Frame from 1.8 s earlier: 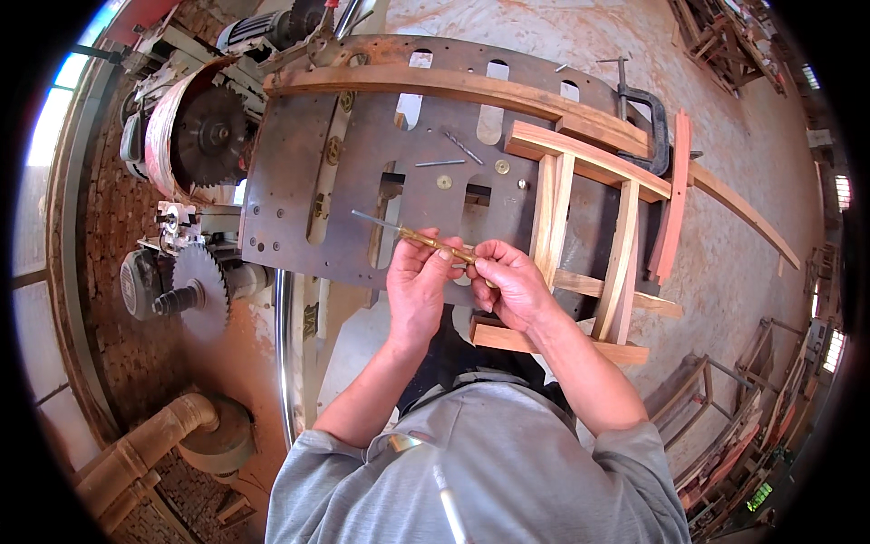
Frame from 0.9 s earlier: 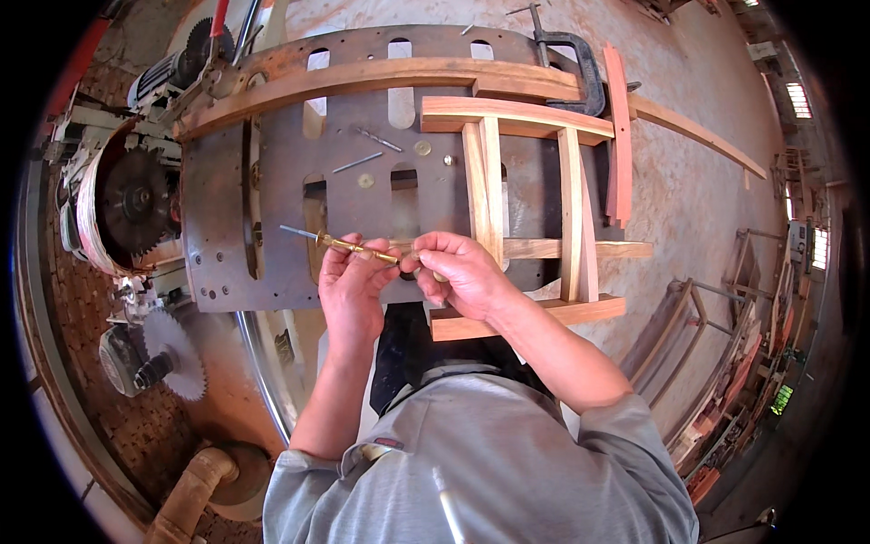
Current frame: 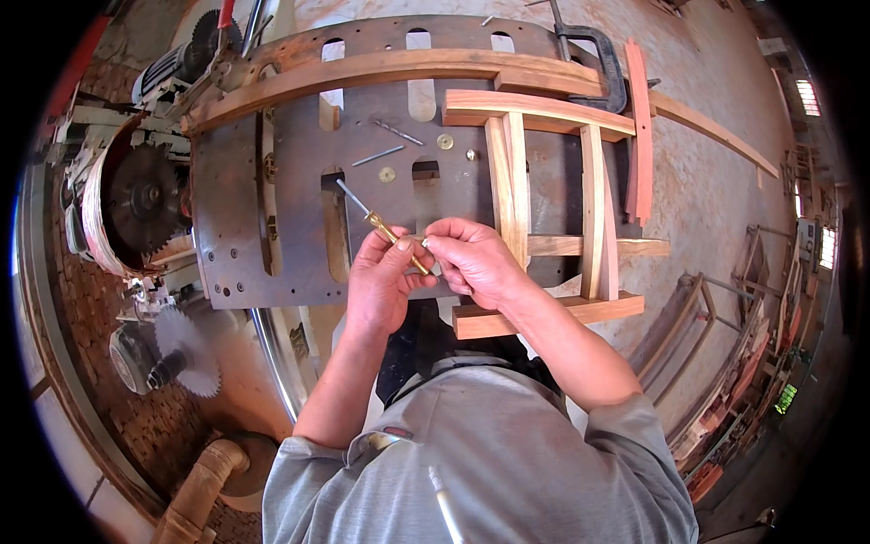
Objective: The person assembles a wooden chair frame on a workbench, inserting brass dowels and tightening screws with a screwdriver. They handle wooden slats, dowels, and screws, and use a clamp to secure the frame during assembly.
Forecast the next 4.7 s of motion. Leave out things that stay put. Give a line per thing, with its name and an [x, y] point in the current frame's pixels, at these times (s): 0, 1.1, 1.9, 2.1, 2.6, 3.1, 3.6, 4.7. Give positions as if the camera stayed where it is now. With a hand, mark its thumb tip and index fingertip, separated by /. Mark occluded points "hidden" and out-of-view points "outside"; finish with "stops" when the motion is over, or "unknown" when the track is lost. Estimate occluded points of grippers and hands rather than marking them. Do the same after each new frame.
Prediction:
brass spindle with steel threaded end: [383, 227] [371, 225] [377, 225] [375, 228] [378, 230] [365, 228] [365, 232] [351, 229]
small brass end cap: [426, 242] [463, 250] [443, 255] [441, 257] [411, 245] [429, 239] [421, 238] [420, 248]
left hand: [405, 242]/[405, 232] [394, 236]/[393, 229] [398, 236]/[397, 230] [396, 238]/[396, 232] [398, 242]/[402, 234] [383, 235]/[386, 223] [380, 230]/[380, 224] [371, 226]/[373, 224]
right hand: [431, 240]/[429, 240] [465, 242]/[446, 229] [451, 244]/[439, 252] [447, 249]/[435, 252] [421, 245]/[414, 234] [434, 235]/[428, 238] [430, 230]/[421, 238] [423, 248]/[421, 243]

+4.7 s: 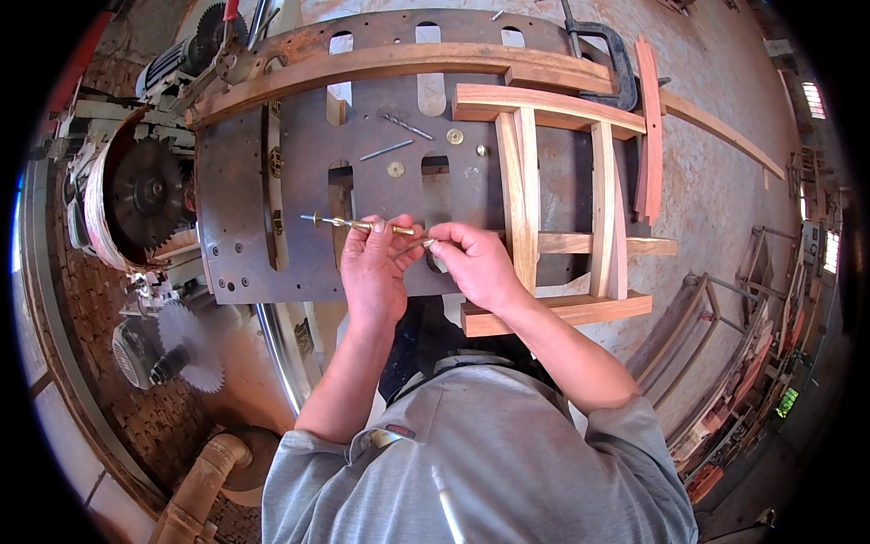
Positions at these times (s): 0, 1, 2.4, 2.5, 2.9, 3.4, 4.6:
brass spindle with steel threaded end: [359, 224] [369, 224] [372, 222] stops
small brass end cap: [428, 243] [435, 246] [442, 239] [442, 238] [439, 237] [434, 233] [450, 230]
left hand: [379, 221]/[381, 219] [383, 221]/[385, 217] [397, 221]/[397, 222] [396, 220]/[398, 222] [392, 218]/[396, 219] [391, 216]/[395, 214] [404, 218]/[403, 222]
right hand: [432, 244]/[430, 239] [440, 249]/[427, 239] [454, 232]/[442, 227] [451, 232]/[439, 225] [446, 237]/[434, 228] [443, 234]/[436, 229] [460, 227]/[454, 226]

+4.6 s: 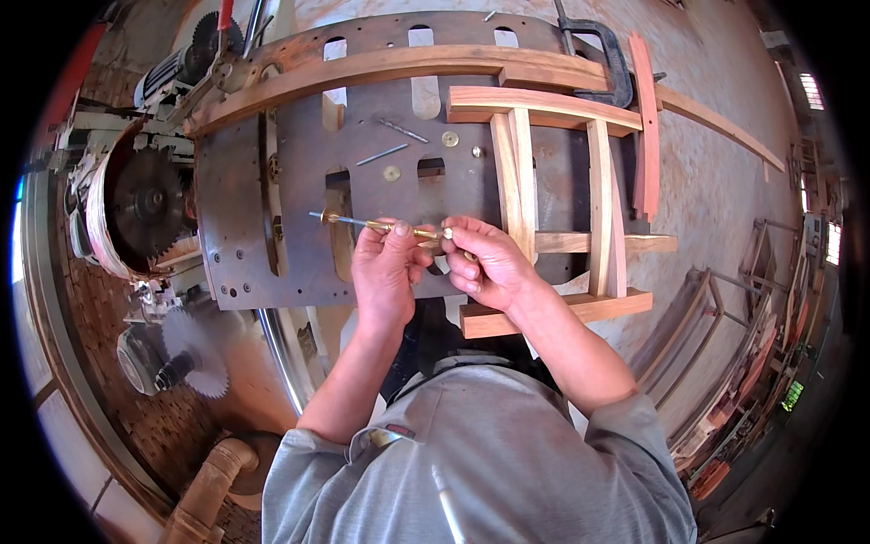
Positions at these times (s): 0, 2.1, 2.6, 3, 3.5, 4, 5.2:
brass spindle with steel threaded end: [375, 226] [329, 256] [333, 254] [327, 244] [324, 231] [315, 232] [339, 229]
rounded brass bead nut: [477, 151] hidden [457, 138] [428, 183] [407, 238] [392, 248] [383, 222]
left hand: [401, 222]/[400, 226] [357, 264]/[356, 259] [347, 268]/[340, 259] [348, 256]/[342, 245] [333, 245]/[320, 222] [328, 235]/[319, 231] [356, 240]/[349, 224]
right hand: [457, 229]/[450, 229] [490, 161]/[490, 161] [480, 153]/[474, 144] [424, 187]/[424, 179] [406, 243]/[402, 235] [397, 248]/[393, 245] [389, 219]/[385, 220]

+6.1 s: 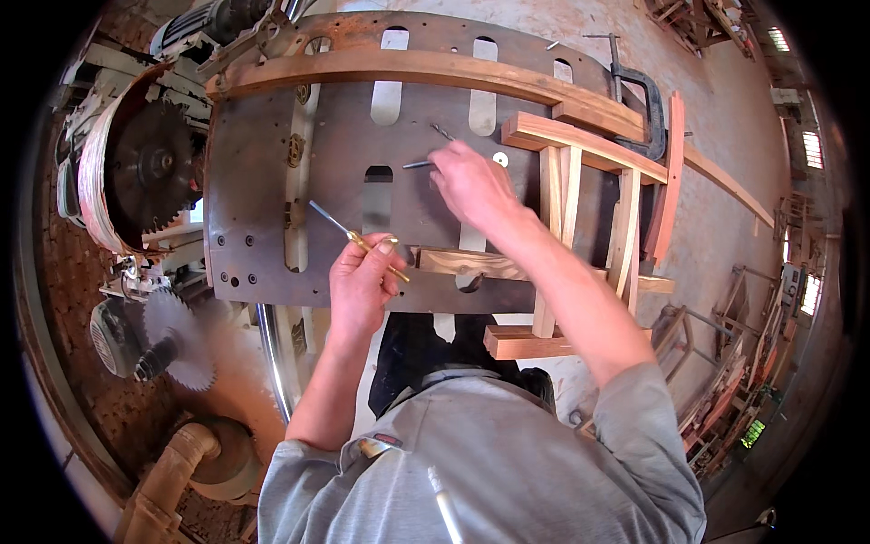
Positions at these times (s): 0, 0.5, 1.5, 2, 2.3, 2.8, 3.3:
rounded brass bead nut: [393, 241] [376, 237] [401, 243] [441, 260] [439, 269] stops
short steel threaded rod: [427, 163] [426, 164] [427, 250] [439, 261] [438, 268] stops
right hand: [437, 176]/[439, 174] [450, 167]/[451, 164] [445, 255]/[444, 251] [455, 272]/[452, 265] [453, 279]/[452, 270] [453, 279]/[453, 270] [452, 280]/[457, 275]

